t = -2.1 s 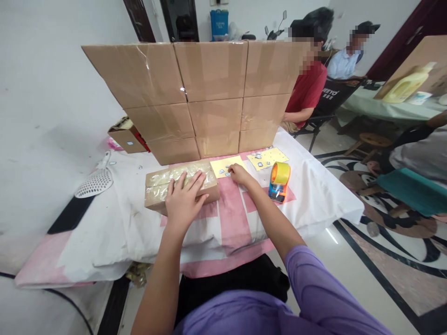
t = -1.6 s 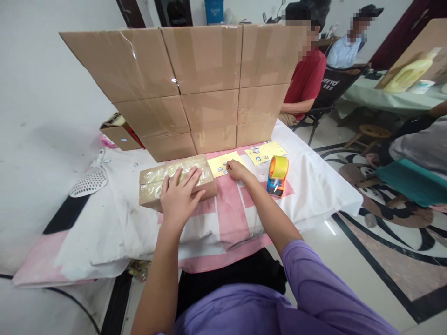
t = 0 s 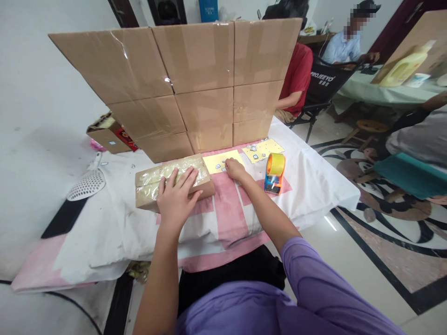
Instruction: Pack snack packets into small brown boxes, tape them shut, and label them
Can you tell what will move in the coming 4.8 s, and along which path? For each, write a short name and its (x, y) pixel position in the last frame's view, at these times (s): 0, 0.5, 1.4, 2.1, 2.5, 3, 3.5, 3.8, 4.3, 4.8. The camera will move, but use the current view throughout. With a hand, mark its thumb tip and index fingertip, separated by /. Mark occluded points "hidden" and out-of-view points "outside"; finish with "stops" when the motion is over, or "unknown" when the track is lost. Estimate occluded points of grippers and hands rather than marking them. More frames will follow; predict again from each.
small white label sticker: (224, 164) hidden hidden hidden (227, 161) (225, 161) (222, 164) (221, 164) (220, 164) (215, 170)
right hand: (228, 169)/(225, 169) (224, 169)/(225, 167) (225, 166)/(228, 162) (233, 166)/(229, 161) (229, 162)/(224, 161) (221, 162)/(223, 164) (217, 164)/(220, 165) (217, 165)/(220, 166) (216, 166)/(218, 165) (211, 172)/(213, 171)

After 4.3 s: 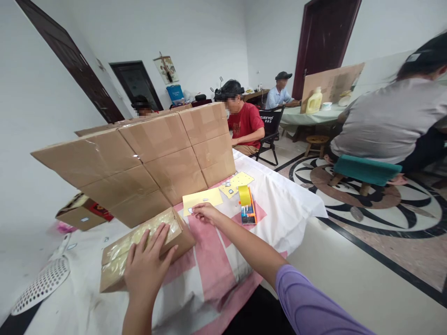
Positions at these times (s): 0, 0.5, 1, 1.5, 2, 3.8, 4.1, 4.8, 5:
small taped brown box: (146, 249) (146, 249) (146, 249) (146, 249) (146, 249) (201, 188) (267, 159) (239, 154) (239, 154)
small white label sticker: (190, 210) (186, 219) (183, 226) (180, 224) (183, 227) hidden hidden hidden (236, 159)
right hand: (190, 212)/(192, 210) (187, 219)/(188, 218) (185, 229)/(187, 227) (183, 226)/(178, 227) (188, 233)/(181, 228) (220, 197)/(237, 167) (269, 164)/(290, 153) (237, 160)/(241, 156) (197, 203)/(196, 207)

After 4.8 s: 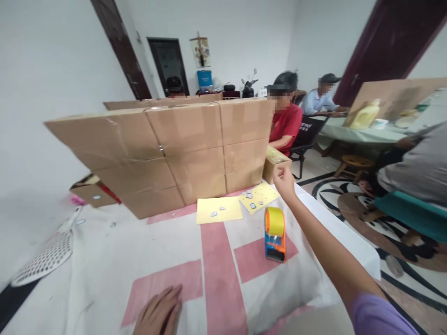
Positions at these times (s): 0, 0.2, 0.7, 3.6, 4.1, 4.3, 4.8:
small brown box with loose flaps: (92, 192) (92, 192) (92, 192) (92, 192) (74, 192) (65, 193) (33, 194)
left hand: (175, 312)/(181, 297) (172, 313)/(179, 302) (101, 267)/(108, 261) (89, 245)/(83, 245) unknown
right hand: (270, 173)/(274, 169) (216, 219)/(214, 222) (134, 293)/(137, 292) (135, 293)/(138, 294) unknown

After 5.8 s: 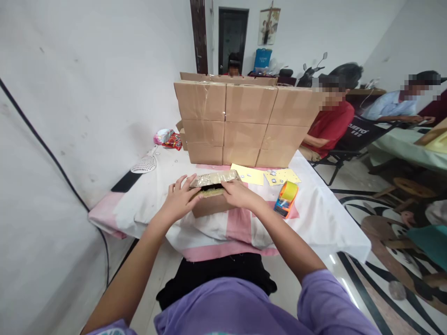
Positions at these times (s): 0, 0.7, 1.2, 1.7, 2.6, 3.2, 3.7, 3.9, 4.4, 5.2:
small brown box with loose flaps: (213, 193) (213, 184) (211, 197) (211, 197) (211, 201) (215, 204) (221, 202) (222, 189) (221, 198) (227, 180)
strip of used clear tape: (211, 193) (200, 183) (189, 196) (190, 197) (184, 199) (188, 197) (195, 191) (193, 189) (164, 196) (166, 217)
left hand: (202, 197)/(202, 190) (201, 189)/(192, 183) (199, 200)/(199, 210) (199, 203)/(199, 212) (182, 205)/(180, 213) (198, 202)/(191, 202) (196, 192)/(203, 203) (194, 190)/(204, 200) (151, 187)/(151, 206) (163, 215)/(159, 235)
right hand: (225, 190)/(222, 192) (220, 189)/(220, 190) (209, 206)/(213, 205) (205, 198)/(208, 200) (200, 196)/(206, 201) (205, 196)/(201, 189) (205, 192)/(209, 194) (204, 190)/(209, 194) (215, 184)/(218, 187) (177, 211)/(177, 207)

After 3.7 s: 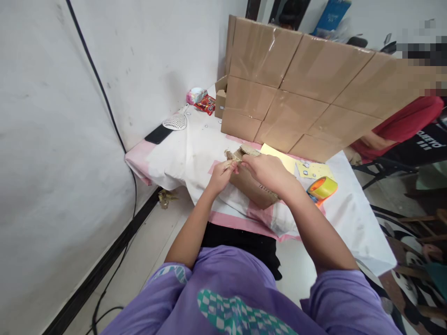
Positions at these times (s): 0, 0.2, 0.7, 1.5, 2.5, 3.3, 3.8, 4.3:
small brown box with loose flaps: (254, 179) (259, 166) (253, 176) (263, 158) stops
strip of used clear tape: (232, 160) (230, 158) (204, 156) (208, 177) hidden hidden hidden (223, 207)
left hand: (235, 162)/(236, 174) (232, 159)/(237, 172) (195, 143)/(190, 163) (206, 174)/(197, 192) (196, 176)/(216, 169) (221, 196)/(234, 180) (195, 177)/(209, 168) (225, 211)/(226, 206)
right hand: (245, 164)/(246, 168) (243, 162)/(245, 168) (255, 159)/(255, 163) (222, 174)/(219, 171) (200, 214)/(209, 184) (228, 194)/(226, 165) (213, 183)/(205, 168) (235, 177)/(231, 165)

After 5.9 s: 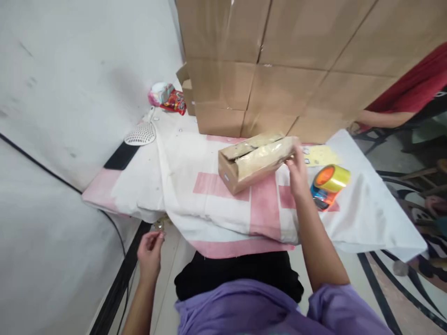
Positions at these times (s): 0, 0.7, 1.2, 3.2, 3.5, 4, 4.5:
small brown box with loose flaps: (256, 161) (245, 176) (241, 177) hidden hidden hidden (228, 161)
red snack packet: (175, 102) (175, 102) (175, 102) (175, 102) (171, 102) (133, 95) (181, 73)
left hand: (164, 233)/(160, 235) (235, 183)/(237, 182) (235, 207)/(233, 207) (163, 118)/(163, 116) (174, 96)/(173, 98) (119, 86)/(123, 85) (151, 32)/(104, 5)
right hand: (289, 162)/(295, 147) (288, 192)/(286, 191) (275, 167)/(269, 161) unknown

